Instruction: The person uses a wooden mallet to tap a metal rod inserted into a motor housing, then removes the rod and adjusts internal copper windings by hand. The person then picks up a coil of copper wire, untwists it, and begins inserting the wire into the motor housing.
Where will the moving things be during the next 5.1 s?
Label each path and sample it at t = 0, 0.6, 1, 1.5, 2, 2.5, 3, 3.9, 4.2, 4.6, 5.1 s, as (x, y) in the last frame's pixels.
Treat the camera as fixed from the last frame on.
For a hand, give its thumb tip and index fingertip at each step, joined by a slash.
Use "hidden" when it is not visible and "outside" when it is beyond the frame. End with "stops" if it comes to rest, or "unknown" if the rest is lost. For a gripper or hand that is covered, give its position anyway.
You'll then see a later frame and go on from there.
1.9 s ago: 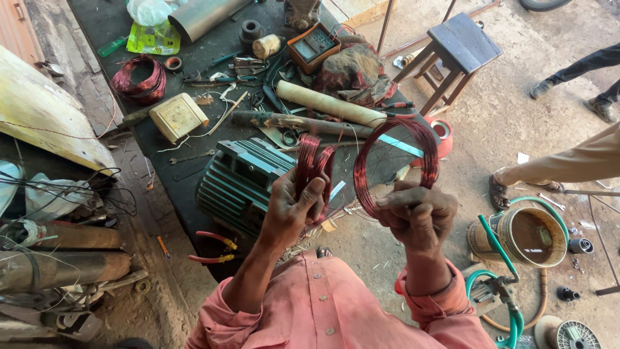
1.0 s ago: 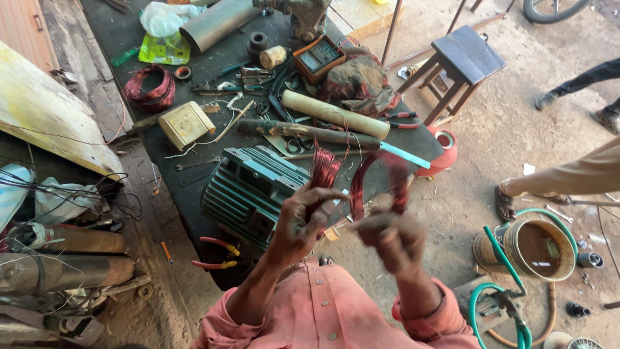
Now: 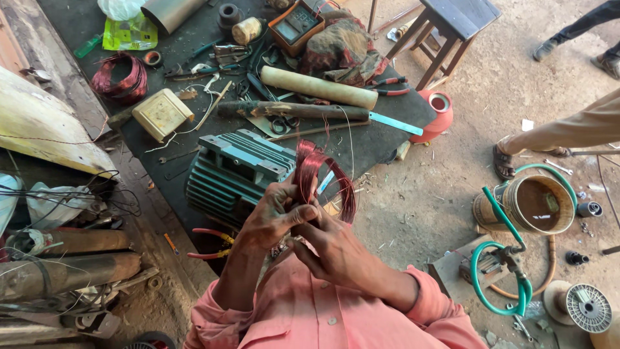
single copper wire coil: (329, 189) (328, 201) (323, 195) (324, 195) (321, 190) (323, 189) (367, 191) (369, 223) (369, 227) (369, 226) (379, 228)
bundle of copper wire coils: (310, 176) (309, 185) (300, 182) (308, 184) (300, 181) (306, 180) (358, 193) (368, 231) (368, 234) (368, 234) (379, 237)
left hand: (313, 215)/(313, 217) (289, 206)/(301, 207) (280, 197)/(292, 201) (288, 207)/(297, 219) (284, 197)/(293, 204) (293, 207)/(303, 214) (383, 236)/(371, 242) (374, 275)/(366, 269) (394, 274)/(380, 269) (392, 276)/(383, 264) (406, 279)/(396, 270)
right hand: (296, 246)/(291, 228) (361, 215)/(356, 208) (336, 226)/(328, 214) (326, 231)/(317, 215) (328, 210)/(320, 201) (335, 202)/(326, 194) (378, 151)/(373, 150) (314, 205)/(310, 205) (318, 210)/(309, 211) (324, 205)/(326, 205) (329, 195)/(332, 199)

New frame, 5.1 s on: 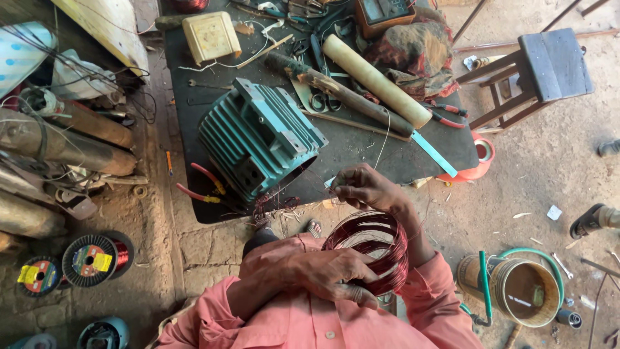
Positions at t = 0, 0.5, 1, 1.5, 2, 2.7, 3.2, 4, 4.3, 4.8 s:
single copper wire coil: (368, 249) (368, 258) (354, 275) (344, 284) (348, 305) (366, 271) (354, 239) (354, 218) (363, 230) (425, 235)
bundle of copper wire coils: (364, 257) (363, 266) (347, 281) (337, 292) (339, 311) (361, 277) (343, 235) (335, 214) (329, 229) (333, 224)
left hand: (371, 310)/(365, 296) (368, 320)/(365, 305) (344, 343)/(341, 322) outside/(327, 325) outside/(326, 348) (366, 333)/(362, 319) (353, 291)/(338, 289) (369, 240)/(359, 238) (358, 229)/(363, 221) (342, 226)/(363, 219)
right hand: (336, 193)/(336, 198) (346, 188)/(343, 190) (352, 205)/(345, 185) (345, 201)/(339, 189) (351, 160)/(336, 163) (286, 104)/(298, 115) (400, 220)/(394, 213) (342, 259)/(352, 239) (378, 242)/(372, 233) (459, 248)/(448, 222)

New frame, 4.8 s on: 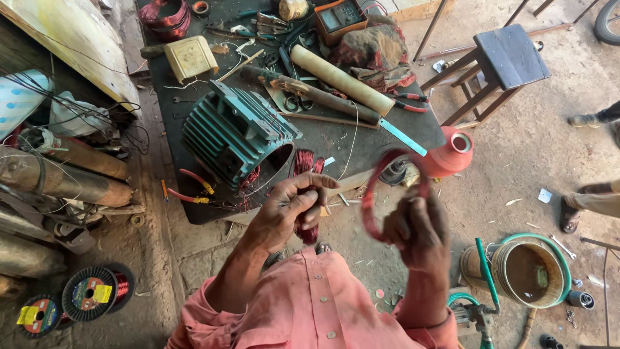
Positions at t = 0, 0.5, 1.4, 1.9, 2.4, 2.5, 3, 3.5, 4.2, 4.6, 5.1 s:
single copper wire coil: (392, 196) (391, 195) (350, 197) (343, 194) (345, 192) (355, 185) (393, 184) (389, 195) (344, 199) (371, 217) (351, 216)
bundle of copper wire coils: (307, 194) (324, 179) (314, 180) (314, 187) (298, 198) (290, 189) (285, 169) (307, 180) (329, 201) (363, 218) (349, 219)
left hand: (315, 194)/(334, 186) (332, 184)/(351, 164) (334, 196)/(328, 190) (324, 190)/(332, 185) (288, 175)/(297, 190) (286, 176)/(294, 189) (312, 182)/(317, 182) (320, 185)/(324, 196) (361, 218)/(355, 203) (371, 236)/(362, 211) (340, 206)/(340, 198)
right hand: (423, 201)/(411, 181) (384, 206)/(380, 202) (326, 217)/(327, 217) (325, 212)/(324, 215) (339, 212)/(336, 214) (356, 207)/(352, 208) (385, 205)/(382, 200) (397, 196)/(381, 195) (369, 220)/(378, 195) (366, 222)/(364, 200) (360, 191)/(359, 186)

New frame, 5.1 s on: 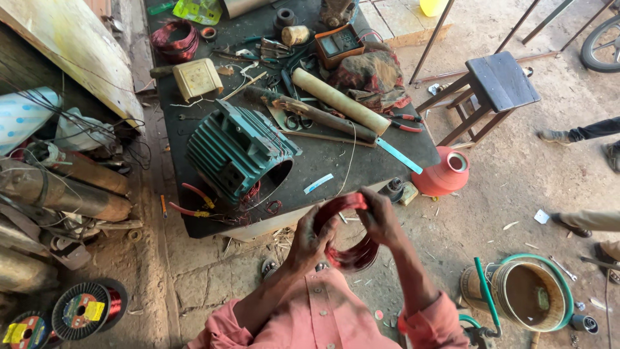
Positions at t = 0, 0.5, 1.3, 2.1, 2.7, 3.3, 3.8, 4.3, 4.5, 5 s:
single copper wire coil: (349, 231) (336, 194) (323, 167) (323, 167) (323, 167) (323, 167) (323, 167) (323, 167) (323, 167) (327, 164)
bundle of copper wire coils: (347, 234) (336, 197) (320, 165) stops
left hand: (338, 221)/(338, 214) (316, 197)/(314, 198) (319, 216)/(312, 206) (305, 234)/(303, 225) (258, 224)/(264, 214) (280, 176)/(275, 144) (255, 169)/(259, 147) (243, 175)/(245, 164) (245, 178)/(247, 168) (274, 188)/(277, 174)
right hand: (358, 207)/(356, 202) (327, 176)/(325, 175) (316, 156)/(314, 130) (286, 138)/(291, 140) (299, 197)/(300, 186) (275, 214)/(277, 200) (299, 204)/(299, 197) (320, 194)/(321, 188) (313, 194)/(312, 184) (326, 172)/(324, 167)

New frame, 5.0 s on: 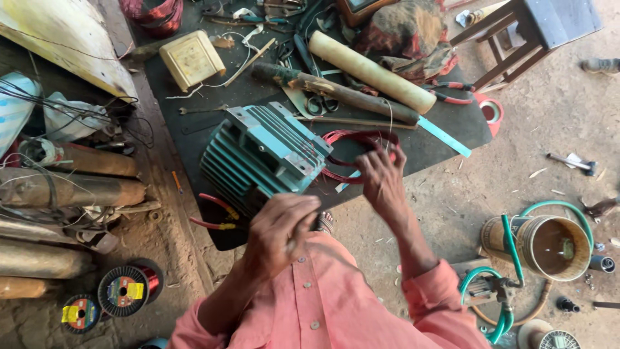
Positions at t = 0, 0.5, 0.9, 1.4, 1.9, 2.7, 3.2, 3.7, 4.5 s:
single copper wire coil: (360, 155) (375, 157) (377, 163) (376, 198) (377, 195) (358, 203) (342, 200) stops
left hand: (311, 212)/(314, 197) (357, 190)/(351, 161) (348, 199)/(355, 189) (340, 219)/(335, 212) (336, 198)/(337, 203) (375, 220)/(365, 213) (344, 200)/(350, 207) (334, 197)/(334, 217) (347, 207)/(346, 215)
right hand: (360, 166)/(357, 160) (385, 172)/(368, 162) (395, 185)/(382, 183) (361, 210)/(351, 215) (359, 216)/(352, 202) (336, 244)/(335, 227) (334, 237)/(334, 222) (346, 241)/(342, 228) (370, 232)/(381, 204)

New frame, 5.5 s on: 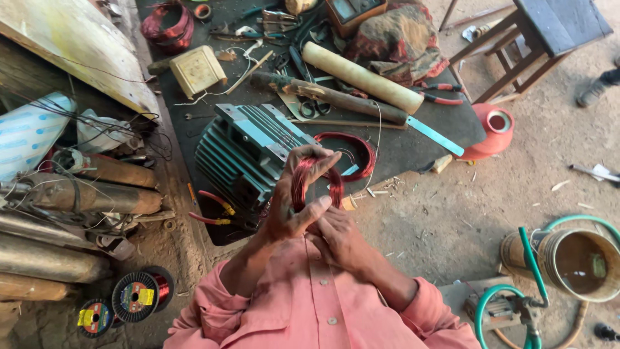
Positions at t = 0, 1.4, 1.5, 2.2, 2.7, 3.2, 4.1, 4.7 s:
single copper wire coil: (317, 186) (327, 194) (327, 194) (318, 188) (320, 202) (318, 206) (317, 206) (322, 197)
left hand: (326, 204)/(336, 157) (342, 202)/(340, 161) (334, 190)/(339, 161) (311, 182)/(329, 157) (316, 204)/(333, 180) (307, 200)/(326, 178) (323, 237)/(321, 175) (334, 213)/(332, 167)
right hand: (310, 234)/(314, 222) (320, 223)/(324, 212) (319, 220)/(320, 215) (334, 222)/(331, 205) (328, 190)/(326, 189) (332, 192)/(327, 190) (322, 242)/(334, 189) (318, 226)/(322, 206)

